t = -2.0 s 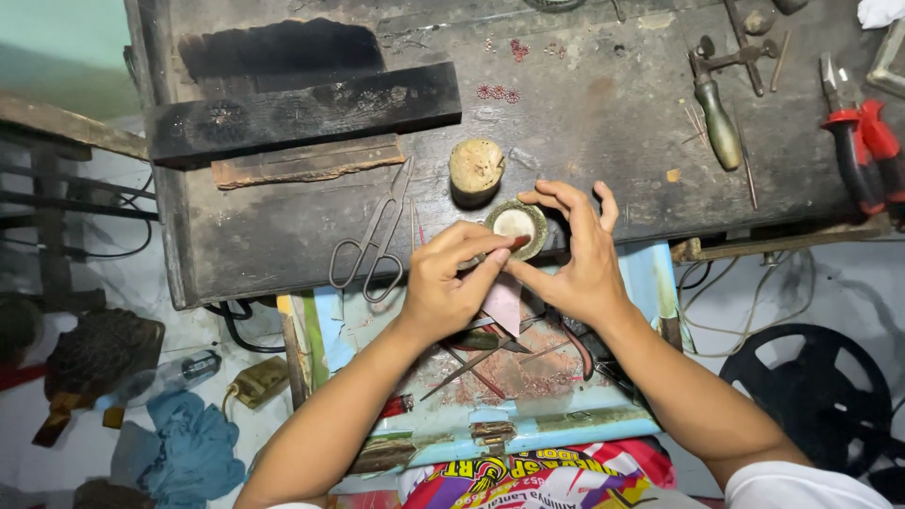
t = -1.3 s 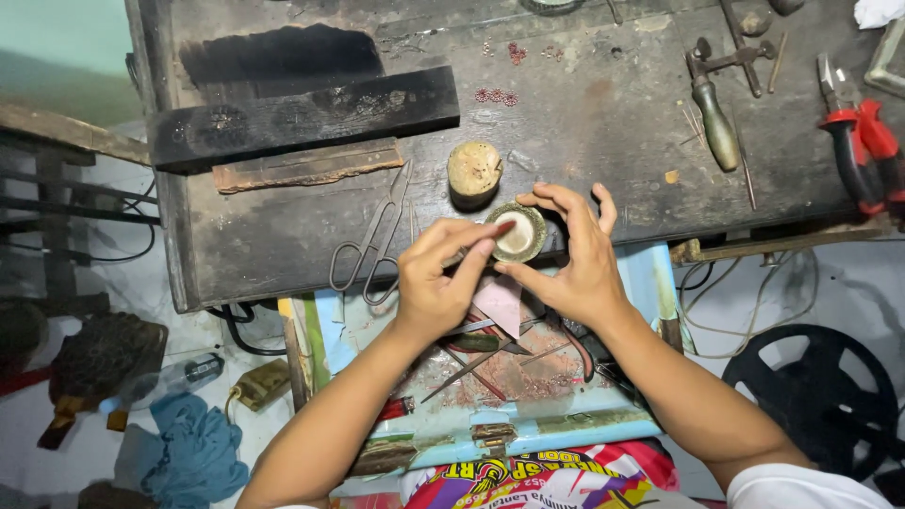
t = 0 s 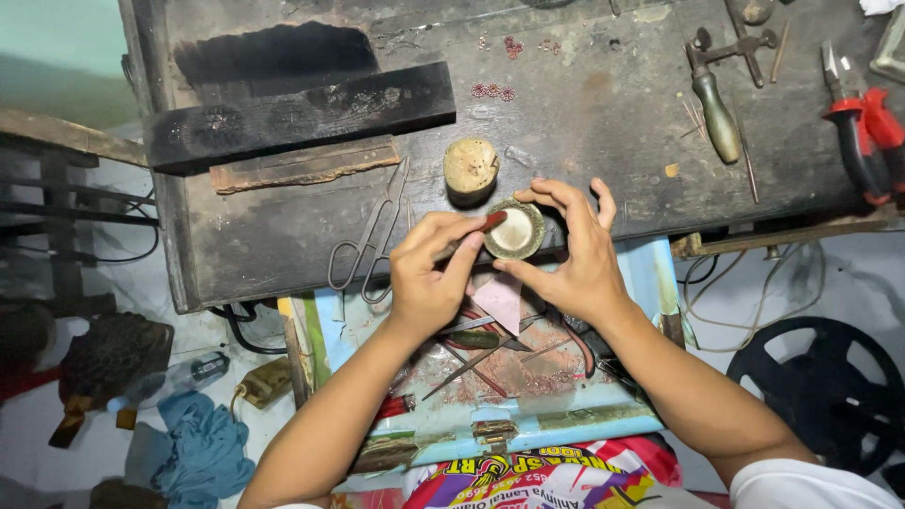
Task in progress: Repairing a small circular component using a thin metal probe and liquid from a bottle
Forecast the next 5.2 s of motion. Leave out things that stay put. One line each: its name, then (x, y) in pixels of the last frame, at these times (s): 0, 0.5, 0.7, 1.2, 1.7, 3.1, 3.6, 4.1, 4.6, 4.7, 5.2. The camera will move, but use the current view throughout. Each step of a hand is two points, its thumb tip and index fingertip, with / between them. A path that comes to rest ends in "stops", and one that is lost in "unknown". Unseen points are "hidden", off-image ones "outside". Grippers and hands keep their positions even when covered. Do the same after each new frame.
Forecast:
small red-handled pliers: (470, 236) (479, 250) (475, 245) (475, 248) (466, 236) (485, 252) (475, 244) (474, 246) (476, 254) (470, 243) (476, 254)
left hand: (484, 240)/(491, 227) (485, 244)/(494, 232) (487, 244)/(496, 232) (481, 240)/(490, 227) (478, 239)/(488, 229) (499, 249)/(508, 234) (485, 245)/(497, 234) stops

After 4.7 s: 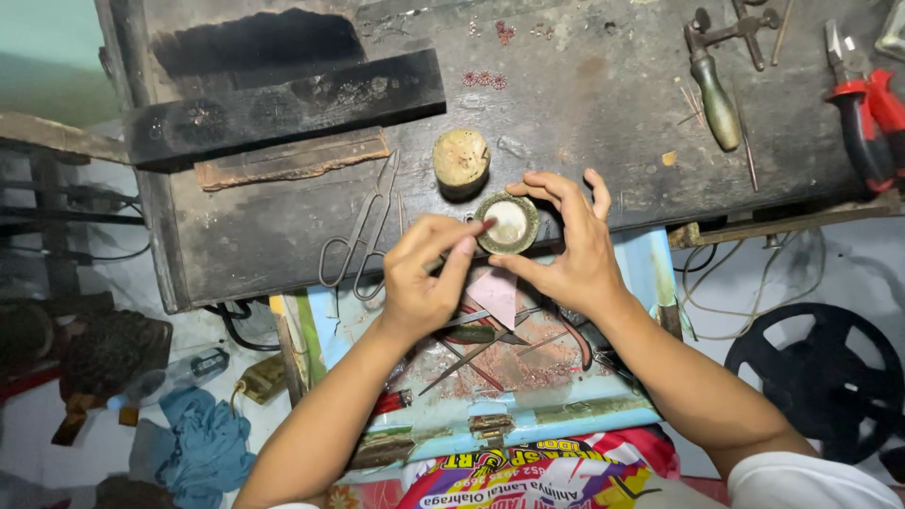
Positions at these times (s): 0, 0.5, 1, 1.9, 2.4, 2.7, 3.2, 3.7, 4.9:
small red-handled pliers: (462, 240) (468, 251) (453, 239) (471, 253) (476, 250) (481, 253) (480, 252) (482, 249) (475, 254)
left hand: (472, 243)/(487, 234) (472, 242)/(486, 233) (464, 239)/(478, 230) (484, 247)/(499, 239) (488, 245)/(501, 235) (492, 246)/(505, 235) (496, 248)/(507, 235) (493, 247)/(508, 236) (483, 242)/(496, 241)

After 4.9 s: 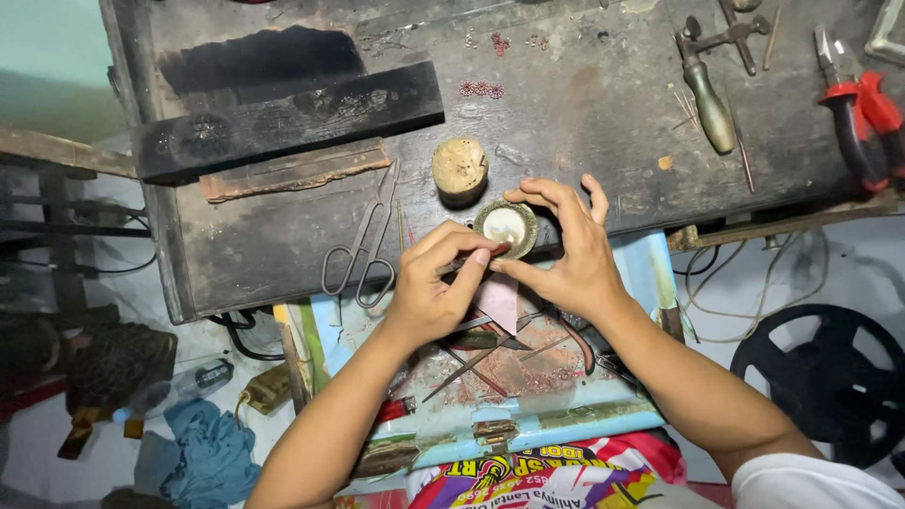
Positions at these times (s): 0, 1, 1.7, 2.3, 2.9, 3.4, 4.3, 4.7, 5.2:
small red-handled pliers: (475, 259) (481, 254) (473, 254) (458, 253) (468, 254) (472, 244) (482, 254) (476, 256) (475, 257)

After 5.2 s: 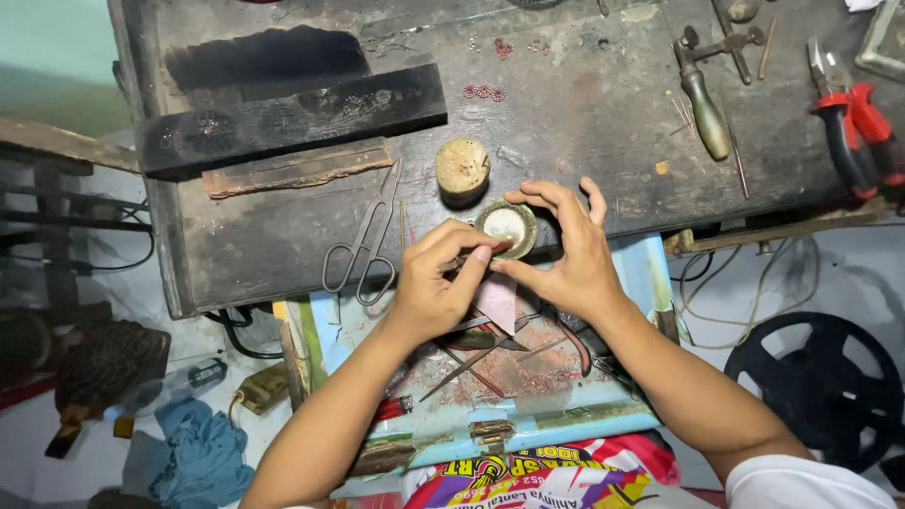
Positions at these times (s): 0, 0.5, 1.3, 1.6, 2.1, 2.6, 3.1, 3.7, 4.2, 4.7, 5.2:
small red-handled pliers: (477, 256) (476, 255) (478, 254) (481, 250) (482, 256) (473, 250) (474, 250) (468, 251) (476, 256) (481, 255) (451, 281)
left hand: (483, 244)/(496, 242) (481, 242)/(496, 242) (492, 246)/(508, 240) (493, 247)/(508, 239) (493, 247)/(508, 241) (484, 242)/(500, 236) (488, 244)/(503, 237) (482, 242)/(497, 239) (484, 243)/(499, 245) (492, 245)/(506, 241) (468, 272)/(475, 280)
right hand: (491, 267)/(522, 197) (494, 266)/(523, 196) (492, 267)/(524, 198) (492, 267)/(523, 198) (492, 267)/(524, 199) (494, 267)/(525, 198) (492, 267)/(524, 198) (495, 268)/(524, 198) (494, 267)/(524, 198) (494, 267)/(524, 197) (491, 267)/(526, 177)

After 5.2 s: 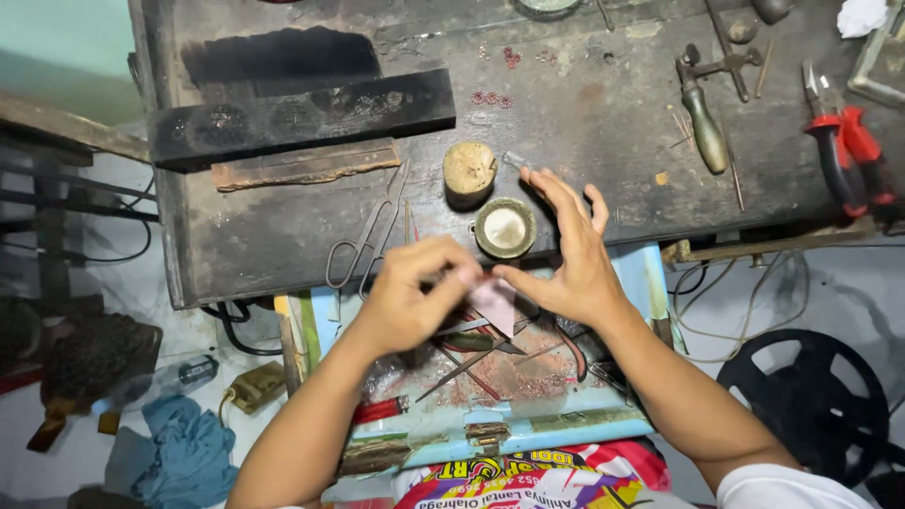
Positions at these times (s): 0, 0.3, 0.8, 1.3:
small red-handled pliers: (455, 281) (479, 361) (511, 379) (511, 379)
left hand: (472, 274)/(479, 281) (485, 380)/(478, 371) (508, 271)/(471, 216) (509, 267)/(475, 216)
right hand: (493, 271)/(531, 184) (499, 269)/(531, 182) (533, 235)/(561, 178) (517, 247)/(555, 202)

